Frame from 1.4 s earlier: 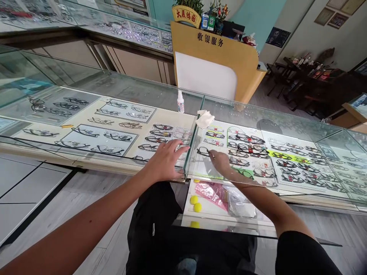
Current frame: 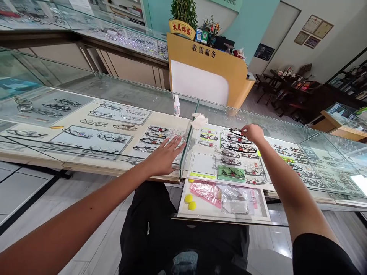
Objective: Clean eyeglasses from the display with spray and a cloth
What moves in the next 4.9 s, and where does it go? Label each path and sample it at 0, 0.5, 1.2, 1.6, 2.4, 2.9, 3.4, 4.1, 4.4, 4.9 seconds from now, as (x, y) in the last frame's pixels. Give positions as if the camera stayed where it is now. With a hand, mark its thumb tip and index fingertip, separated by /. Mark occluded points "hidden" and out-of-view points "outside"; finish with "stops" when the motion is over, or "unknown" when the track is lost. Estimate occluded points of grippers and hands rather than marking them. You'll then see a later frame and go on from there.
clear-framed eyeglasses: (207, 144) (207, 144) (207, 144) (203, 142) (193, 194) (242, 116) (236, 123) (239, 127) stops
right hand: (242, 132)/(241, 131) (197, 181)/(202, 177) (209, 143)/(209, 143) (208, 143)/(208, 144) (208, 188)/(205, 186) (250, 119)/(247, 118) (242, 125)/(240, 125) (194, 186)/(195, 188) (205, 144)/(205, 145) (211, 137)/(210, 138)

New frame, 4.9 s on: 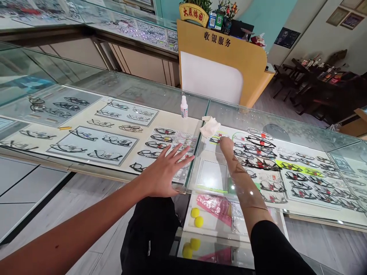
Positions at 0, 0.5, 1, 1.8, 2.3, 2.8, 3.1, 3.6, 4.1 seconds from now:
thin dark-framed eyeglasses: (217, 139) (208, 151) (207, 228) (256, 124) (255, 125) (259, 127) stops
right hand: (223, 143)/(221, 143) (216, 159)/(214, 155) (225, 231)/(222, 228) (265, 126)/(263, 124) (262, 122)/(261, 118) (190, 230)/(199, 226) (208, 161)/(209, 162) (216, 141)/(220, 135) (212, 148)/(217, 138)

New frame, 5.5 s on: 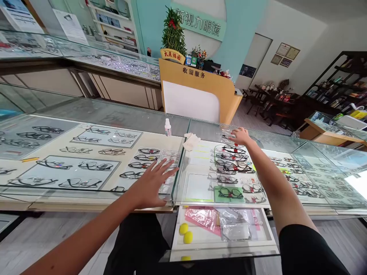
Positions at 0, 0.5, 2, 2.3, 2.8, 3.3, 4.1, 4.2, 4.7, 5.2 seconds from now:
black-framed eyeglasses: (234, 150) (234, 150) (234, 150) (234, 150) (234, 150) (234, 150) (233, 149) (232, 149) (215, 150) (207, 137)
glass display case door: (241, 254) (241, 254) (249, 206) (248, 203) (249, 204) (245, 202) stops
left hand: (164, 199)/(178, 169) (164, 198)/(178, 169) (175, 188)/(179, 170) (173, 185)/(173, 170) (182, 197)/(181, 173) (190, 200)/(193, 177) (239, 167)/(238, 165) (238, 167)/(236, 167) (224, 150)/(217, 152) (210, 135)/(208, 138)
right hand: (227, 136)/(229, 135) (228, 135)/(230, 134) (244, 191)/(251, 178) (249, 189)/(252, 179) (248, 192)/(246, 188) (249, 198)/(246, 185) (248, 198)/(245, 186) (247, 197)/(245, 186) (250, 185)/(244, 184) (212, 137)/(212, 140)

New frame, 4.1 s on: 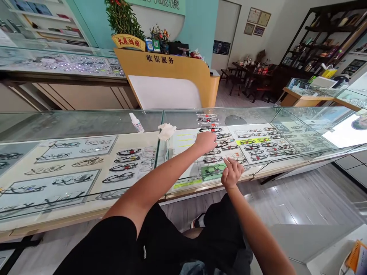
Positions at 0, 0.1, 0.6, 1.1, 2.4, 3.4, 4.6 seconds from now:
black-framed eyeglasses: (210, 130) (210, 130) (191, 134) (180, 124) (181, 125) (184, 125) (182, 133)
left hand: (216, 144)/(215, 144) (215, 145)/(214, 145) (193, 131)/(189, 135) (176, 119)/(176, 124) (176, 120)/(177, 123) (179, 122)/(180, 123) (177, 129)/(178, 132)
right hand: (227, 169)/(223, 160) (226, 169)/(223, 160) (222, 157)/(219, 157) (179, 121)/(181, 125) (178, 127)/(180, 131) (182, 126)/(183, 131) (181, 132)/(180, 136)

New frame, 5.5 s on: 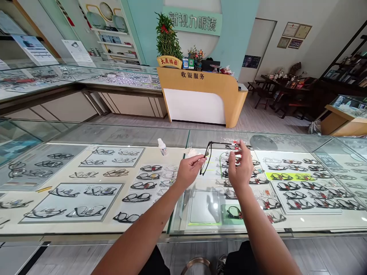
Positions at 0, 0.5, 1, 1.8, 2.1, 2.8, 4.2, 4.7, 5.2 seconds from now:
black-framed eyeglasses: (208, 157) (211, 157) (194, 145) (214, 152) (216, 155) (215, 155) (222, 153) (222, 153) (215, 159)
small white spray bottle: (162, 147) (162, 147) (162, 147) (162, 147) (162, 147) (162, 147) (164, 147) (176, 150) (199, 156)
left hand: (205, 160)/(206, 158) (208, 160)/(207, 158) (193, 149)/(193, 146) (211, 162)/(212, 160) (209, 160)/(211, 156) (202, 155)/(205, 158) (172, 148)/(161, 144) (179, 145)/(183, 150) (202, 149)/(202, 160)
right hand: (234, 154)/(240, 141) (216, 161)/(216, 164) (221, 157)/(225, 164) (206, 166)/(206, 156) (207, 165)/(209, 153) (206, 166)/(207, 154) (218, 161)/(212, 159) (221, 159)/(213, 154) (216, 161)/(207, 165)

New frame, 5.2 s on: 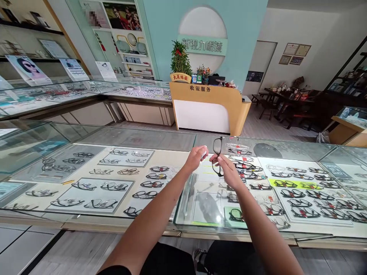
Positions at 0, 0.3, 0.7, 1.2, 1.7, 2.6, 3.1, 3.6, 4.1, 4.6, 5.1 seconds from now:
black-framed eyeglasses: (217, 156) (214, 158) (224, 152) (227, 151) (226, 152) (225, 152) (225, 152) (221, 154) (215, 158) (214, 160) (214, 161)
small white spray bottle: (204, 153) (205, 153) (206, 154) (198, 147) (176, 145) stops
white cleaning cloth: (194, 154) (194, 154) (194, 154) (194, 154) (194, 154) (198, 159) (196, 157) (198, 151) (210, 149) (209, 151) (215, 150)
left hand: (207, 146)/(207, 157) (209, 149)/(206, 158) (211, 151)/(206, 161) (205, 147)/(201, 151) (180, 146)/(178, 144) (195, 170)/(189, 165) (193, 164)/(190, 161) (199, 150)/(198, 150) (205, 145)/(209, 149) (212, 151)/(205, 148) (214, 154)/(211, 156)
right hand: (219, 157)/(210, 161) (215, 159)/(208, 165) (226, 153)/(216, 154) (229, 152)/(219, 150) (228, 152)/(218, 151) (227, 152)/(217, 152) (226, 152)/(217, 152) (222, 154)/(213, 155) (216, 157)/(207, 162) (215, 159)/(205, 166) (214, 161)/(205, 169)

